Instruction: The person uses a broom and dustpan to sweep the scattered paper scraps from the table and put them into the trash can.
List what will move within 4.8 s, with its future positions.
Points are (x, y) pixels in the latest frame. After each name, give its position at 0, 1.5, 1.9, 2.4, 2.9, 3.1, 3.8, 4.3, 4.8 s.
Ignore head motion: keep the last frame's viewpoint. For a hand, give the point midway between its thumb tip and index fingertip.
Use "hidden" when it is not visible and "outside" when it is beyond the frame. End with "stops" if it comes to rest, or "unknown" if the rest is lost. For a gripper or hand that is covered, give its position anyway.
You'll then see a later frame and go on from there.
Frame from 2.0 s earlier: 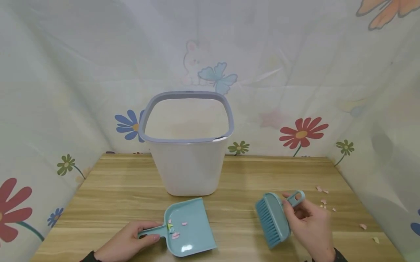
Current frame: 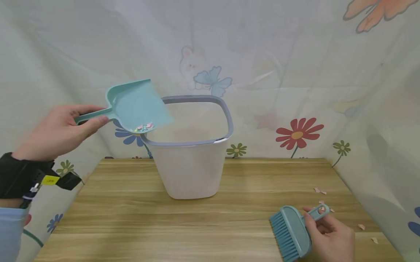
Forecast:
teal dustpan: (136, 106) (187, 155) (204, 208) (210, 226) (209, 228) stops
teal hand brush: (293, 231) (296, 232) (318, 211) (329, 183) (330, 201) (326, 213) (387, 219) (351, 208) (278, 201)
pile of pink and yellow paper scraps: (322, 200) (322, 200) (322, 200) (322, 200) (319, 208) (319, 210) (317, 219) (317, 219) (275, 213)
left hand: (115, 117) (155, 172) (177, 212) (189, 226) stops
right hand: (305, 207) (308, 209) (333, 200) (334, 183) (343, 206) (337, 213) (388, 201) (353, 208) (277, 199)

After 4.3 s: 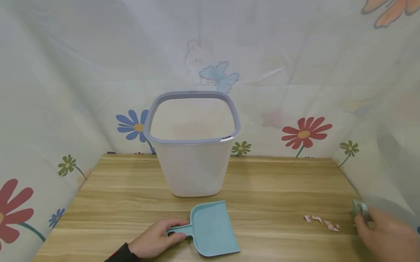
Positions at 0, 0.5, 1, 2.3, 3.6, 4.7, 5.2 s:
teal dustpan: (213, 229) (213, 229) (213, 229) (213, 231) (213, 235) (205, 232) (165, 220)
teal hand brush: (360, 213) (284, 203) (250, 208) (248, 205) (239, 223) (250, 215) (281, 221)
pile of pink and yellow paper scraps: (323, 222) (280, 214) (245, 224) (244, 227) (221, 230) (194, 231) (154, 223)
left hand: (193, 226) (193, 226) (192, 225) (194, 227) (196, 230) (184, 227) (140, 221)
right hand: (362, 212) (283, 201) (255, 194) (255, 201) (244, 208) (254, 199) (287, 202)

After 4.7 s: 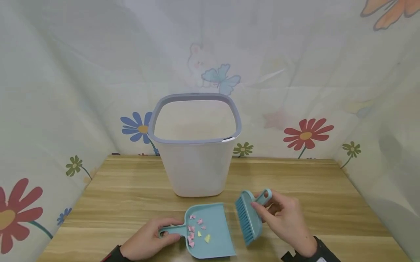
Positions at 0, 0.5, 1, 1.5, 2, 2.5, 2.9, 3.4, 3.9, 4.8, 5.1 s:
teal dustpan: (207, 231) (168, 219) (119, 186) (95, 129) (148, 106) (179, 100) (190, 104) (196, 110) (196, 109) (183, 122) (191, 149)
teal hand brush: (251, 215) (281, 221) (304, 229) stops
pile of pink and yellow paper scraps: (196, 231) (157, 223) (107, 195) (83, 143) (140, 125) (178, 123) (189, 127) (196, 134) hidden hidden hidden
left hand: (187, 226) (144, 220) (93, 197) (66, 143) (124, 119) (160, 112) (171, 116) (177, 122) (176, 122) (156, 138) (160, 160)
right hand: (255, 199) (288, 202) (312, 206) (317, 206) stops

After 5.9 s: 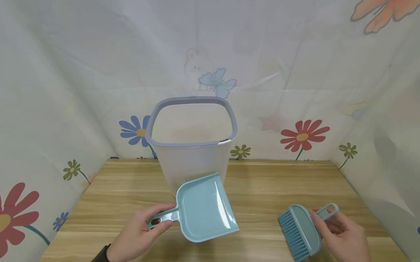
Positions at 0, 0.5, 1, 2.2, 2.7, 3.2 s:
teal dustpan: (205, 209) (213, 232) (219, 236) (216, 238) (165, 217) (121, 199)
teal hand brush: (303, 230) (285, 230) (235, 223) (217, 239) (162, 216) (120, 199)
left hand: (180, 212) (193, 231) (202, 246) (210, 259) unknown
right hand: (312, 208) (289, 212) (237, 223) (223, 255) (278, 217) (293, 207)

